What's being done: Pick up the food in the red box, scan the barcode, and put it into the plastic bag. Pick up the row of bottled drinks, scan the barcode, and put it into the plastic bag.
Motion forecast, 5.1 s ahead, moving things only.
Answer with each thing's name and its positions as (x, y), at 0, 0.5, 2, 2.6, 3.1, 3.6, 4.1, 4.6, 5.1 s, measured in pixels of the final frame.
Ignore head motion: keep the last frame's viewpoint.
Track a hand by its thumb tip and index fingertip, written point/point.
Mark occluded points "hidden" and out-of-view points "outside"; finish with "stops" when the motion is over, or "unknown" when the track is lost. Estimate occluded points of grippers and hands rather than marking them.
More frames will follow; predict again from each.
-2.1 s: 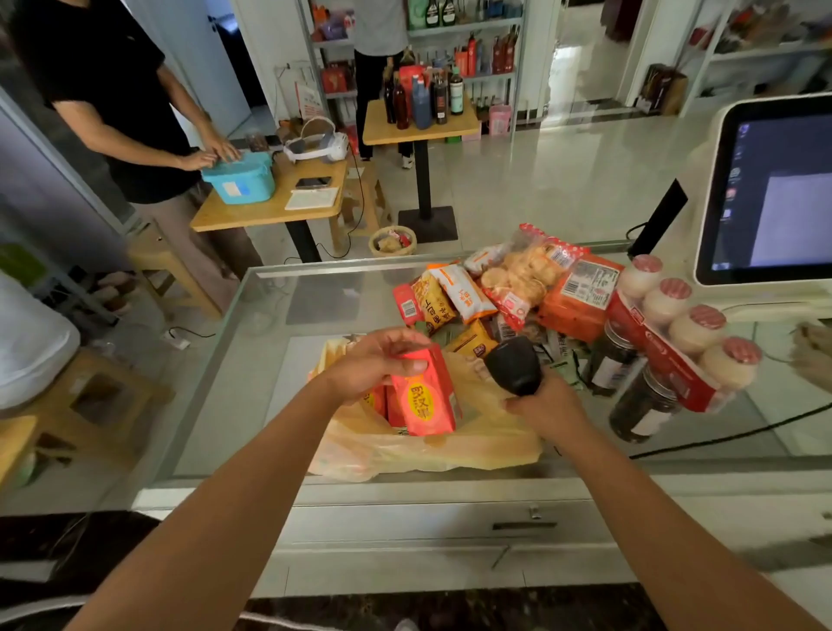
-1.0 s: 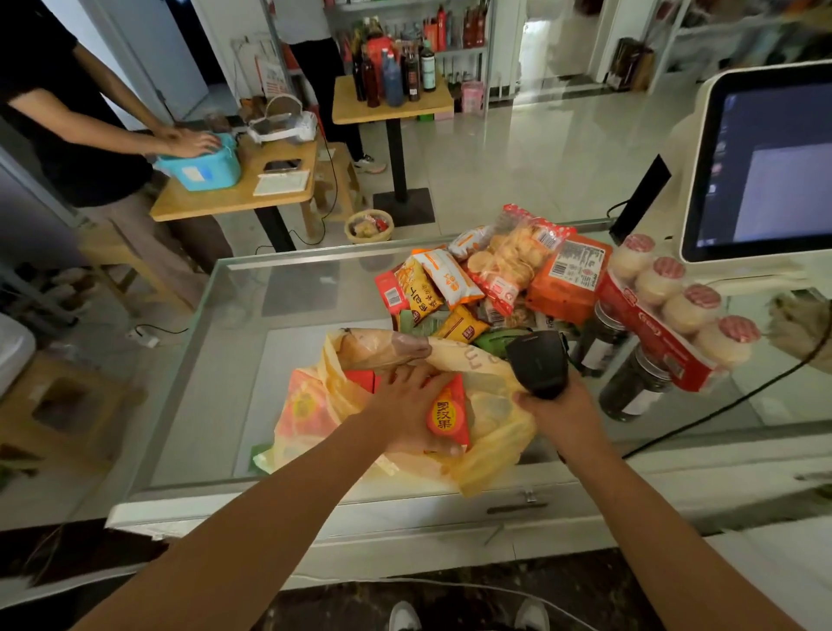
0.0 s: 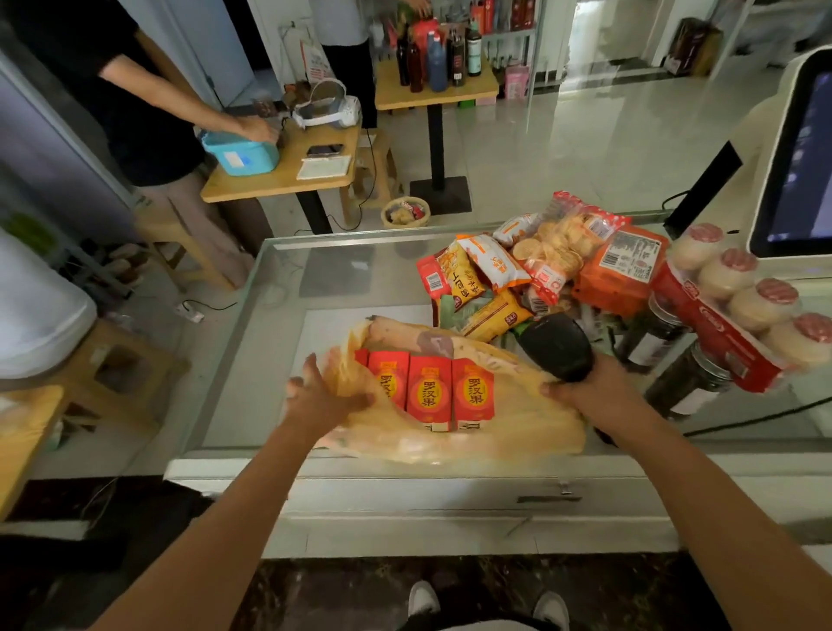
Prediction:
row of bottled drinks in red wrap: (737, 307) (737, 307) (737, 307) (758, 299) (746, 304) (639, 229) (612, 192) (744, 255) (597, 235)
yellow plastic bag: (449, 410) (476, 392) (481, 406) stops
black handheld barcode scanner: (558, 347) (595, 295) (655, 349) outside outside outside outside outside outside
left hand: (374, 399)/(316, 359) (347, 366)/(349, 357) (595, 359)/(582, 324) outside/(738, 277) outside/(745, 288) (649, 249)/(597, 233) (566, 212)/(574, 202) (713, 281)/(638, 229) (698, 229)/(635, 222)
right hand: (539, 388)/(550, 356) (587, 338)/(595, 309) (625, 384)/(645, 356) outside outside outside outside outside outside

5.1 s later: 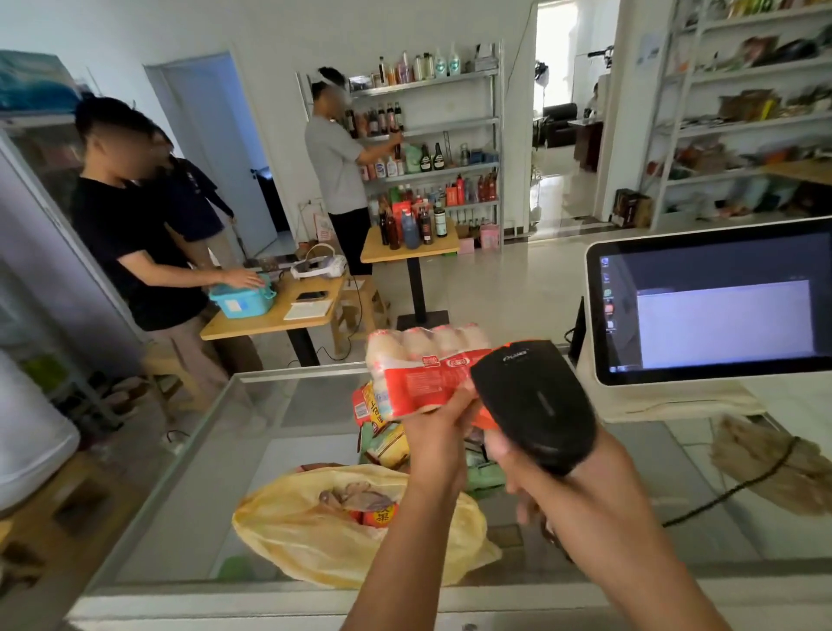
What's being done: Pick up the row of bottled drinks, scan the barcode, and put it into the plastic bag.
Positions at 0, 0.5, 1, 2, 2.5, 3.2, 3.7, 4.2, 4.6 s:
row of bottled drinks in red wrap: (429, 373) (415, 356) (417, 357) (358, 514) (349, 476) (344, 477) (349, 479) (326, 474) (320, 485)
yellow plastic bag: (358, 527) (358, 527) (358, 527) (356, 536) (365, 508) (363, 501) (354, 493) (350, 500) (348, 505)
black handheld barcode scanner: (534, 403) (546, 413) (543, 419) (439, 470) (461, 443) (465, 450) (474, 438) (473, 448) (476, 448)
left hand: (470, 371)/(454, 363) (445, 369)/(421, 342) (448, 372)/(427, 343) (360, 494)/(365, 499) (365, 483)/(362, 467) (264, 421)/(273, 421) (343, 482)/(366, 469) (334, 500)/(344, 454) (346, 520)/(358, 456)
right hand: (472, 444)/(499, 437) (499, 456)/(532, 483) (502, 459)/(530, 473) (422, 517)/(426, 489) (428, 473)/(448, 447) (436, 482)/(460, 457) (444, 471)/(471, 446) (446, 482)/(465, 453) (443, 483)/(466, 454)

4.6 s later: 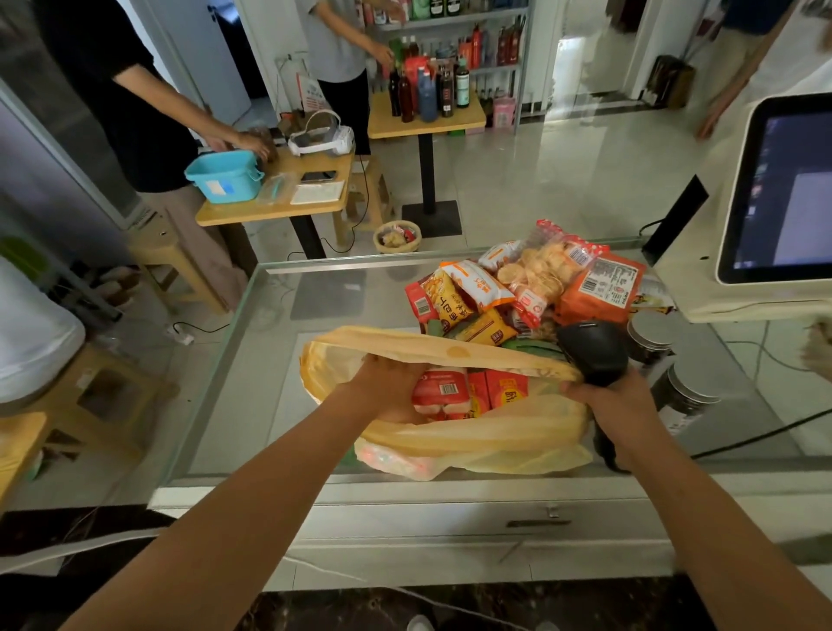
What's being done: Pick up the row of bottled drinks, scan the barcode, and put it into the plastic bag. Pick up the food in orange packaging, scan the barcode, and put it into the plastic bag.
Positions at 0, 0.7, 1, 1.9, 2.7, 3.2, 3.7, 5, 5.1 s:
row of bottled drinks in red wrap: (439, 393) (419, 408) (419, 408) (419, 408) (435, 382) (443, 386) stops
orange food package with white label: (602, 289) (602, 289) (602, 289) (602, 289) (602, 289) (602, 289) (602, 289) (673, 230) (703, 248)
yellow plastic bag: (449, 409) (456, 381) (458, 367) (460, 400) (462, 408) (455, 418) (466, 414) stops
black handheld barcode scanner: (594, 351) (614, 278) (617, 237) (609, 318) (581, 418) (548, 409) (633, 382) outside outside
left hand: (439, 422)/(438, 357) (320, 304)/(336, 300) (314, 291)/(325, 285) (422, 430)/(430, 439) (497, 451)/(527, 418) (433, 339)/(441, 335) (507, 316)/(509, 319) (663, 274)/(614, 225) (692, 298)/(643, 252)
right hand: (556, 388)/(575, 357) (585, 331)/(587, 303) (587, 290)/(591, 260) (588, 369)/(601, 334) (578, 466)/(578, 436) (556, 460)/(543, 418) (611, 428)/(619, 404) (788, 359)/(781, 338) (766, 344)/(766, 320)

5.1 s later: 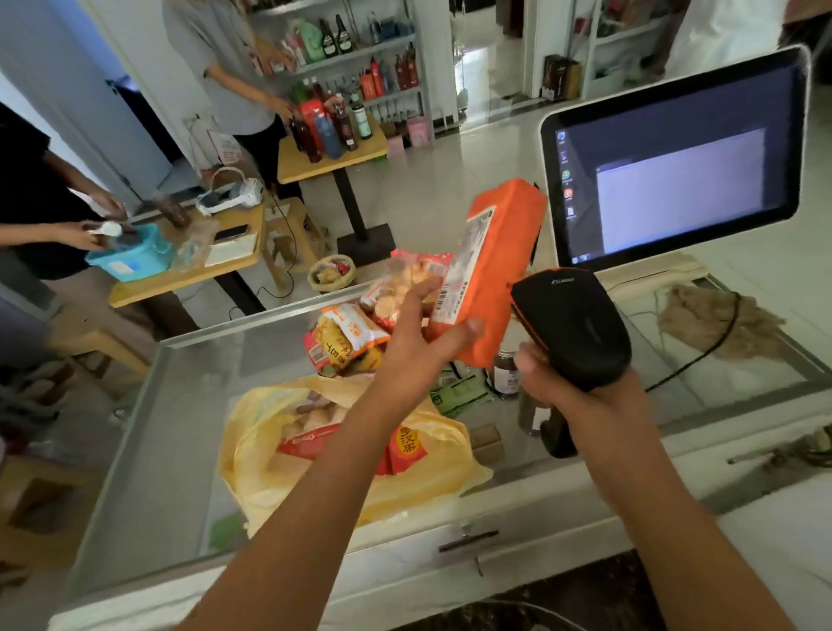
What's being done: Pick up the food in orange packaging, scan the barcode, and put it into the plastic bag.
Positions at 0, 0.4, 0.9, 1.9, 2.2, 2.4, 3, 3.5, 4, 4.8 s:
orange food package with white label: (486, 271) (419, 370) (366, 239) (383, 219) (312, 274) (262, 368) (357, 457) (384, 435) (394, 426) (435, 429)
yellow plastic bag: (348, 453) (348, 453) (348, 453) (348, 453) (348, 453) (364, 462) (362, 448) stops
black handheld barcode scanner: (571, 327) (480, 385) (474, 337) (493, 298) (468, 341) (446, 389) (465, 352) (463, 379) (470, 363) (468, 351)
left hand: (480, 320)/(446, 281) (414, 388)/(427, 354) (385, 254)/(385, 239) (394, 232)/(393, 222) (314, 289)/(314, 276) (256, 374)/(266, 367) (336, 414)/(340, 424) (374, 448)/(366, 414) (376, 464)/(369, 378) (434, 444)/(430, 398)
right hand: (511, 362)/(531, 332) (424, 443)/(454, 382) (425, 369)/(460, 433) (445, 336)/(480, 380) (426, 377)/(441, 364) (418, 427)/(431, 403) (439, 394)/(453, 364) (439, 425)/(455, 385) (444, 411)/(458, 371) (443, 403)/(455, 364)

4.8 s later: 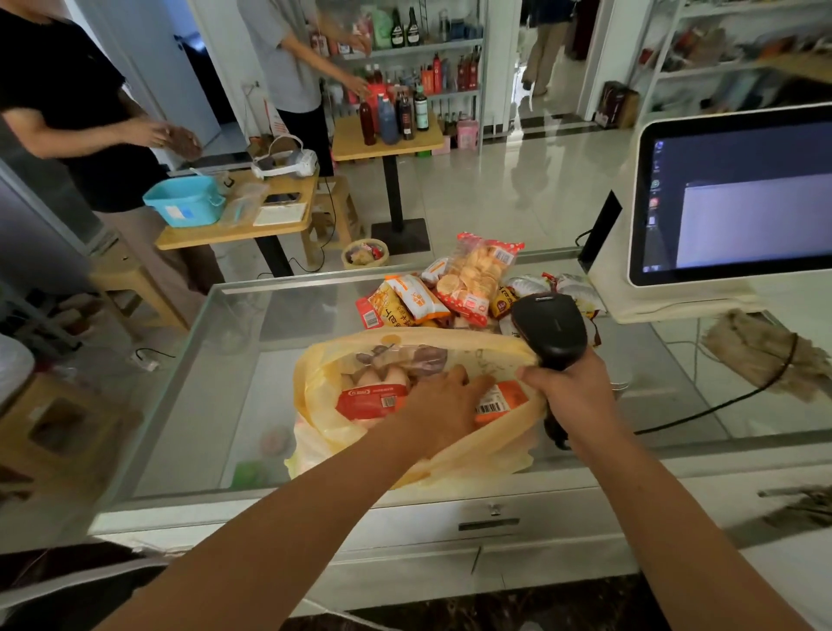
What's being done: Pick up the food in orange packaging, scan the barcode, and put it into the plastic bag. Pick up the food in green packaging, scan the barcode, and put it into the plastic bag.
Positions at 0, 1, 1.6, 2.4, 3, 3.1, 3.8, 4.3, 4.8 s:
orange food package with white label: (494, 402) (468, 417) (463, 392) hidden hidden hidden (435, 451) stops
yellow plastic bag: (413, 410) (416, 413) (424, 402) (411, 409) (410, 400) (410, 408) (409, 421) (387, 402) (384, 409)
black handheld barcode scanner: (549, 329) (536, 342) (583, 299) (552, 308) (560, 286) (551, 298) (531, 339) (532, 337) (564, 343)
left hand: (491, 416)/(488, 374) (416, 430)/(429, 390) (423, 404)/(437, 394) (469, 435)/(487, 419) (441, 433)/(461, 395) (430, 458)/(454, 421) (326, 427)/(321, 438) (304, 386)/(328, 381) (494, 367)/(498, 341)
right hand: (517, 373)/(531, 340) (510, 385)/(523, 355) (544, 350)/(558, 318) (523, 361)/(529, 327) (527, 343)/(534, 317) (526, 355)/(529, 325) (509, 387)/(520, 349) (510, 379)/(521, 347) (524, 368)/(550, 351)

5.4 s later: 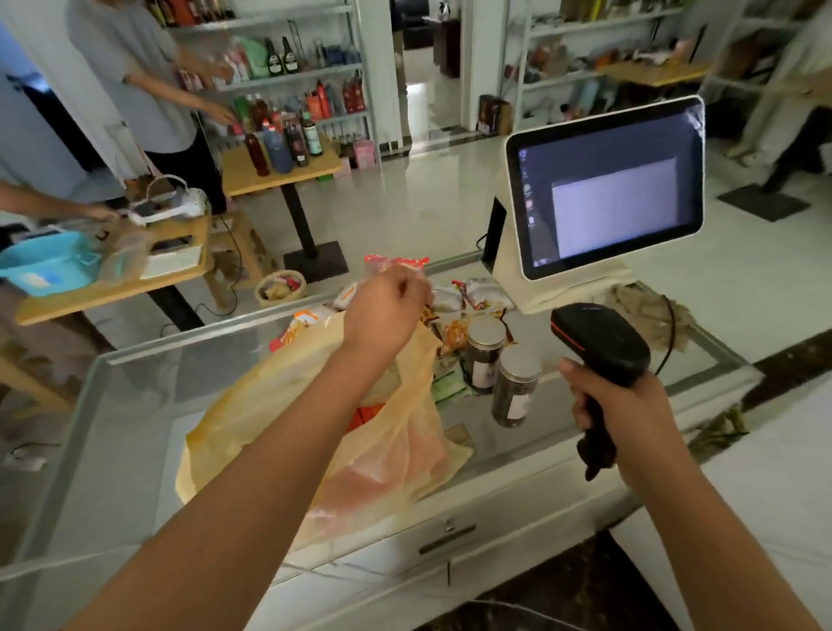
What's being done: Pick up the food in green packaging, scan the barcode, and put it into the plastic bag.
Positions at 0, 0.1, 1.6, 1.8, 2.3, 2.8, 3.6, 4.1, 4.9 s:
green snack packet: (450, 385) (450, 385) (528, 294) (548, 302) (481, 309) (426, 296) (428, 301) (355, 302) (360, 408)
yellow plastic bag: (331, 436) (347, 419) (426, 432) (426, 432) (426, 432) (426, 432) (426, 432) (426, 432) (329, 422)
black handheld barcode scanner: (601, 342) (604, 337) (609, 254) (633, 255) (607, 293) (562, 351) (557, 349) (544, 331) (461, 316)
left hand: (419, 271)/(427, 293) (467, 272)/(473, 282) (508, 257)/(507, 276) (537, 273)/(520, 292) (443, 255)/(474, 275) (438, 240)/(427, 271) (444, 242)/(430, 274) (365, 240)/(356, 267) (371, 410)/(361, 408)
right hand: (561, 364)/(573, 365) (568, 358)/(577, 360) (564, 289)/(567, 265) (587, 288)/(588, 284) (571, 339)/(574, 325) (540, 409)/(559, 389) (537, 407)/(546, 378) (516, 391)/(532, 383) (432, 355)/(449, 328)

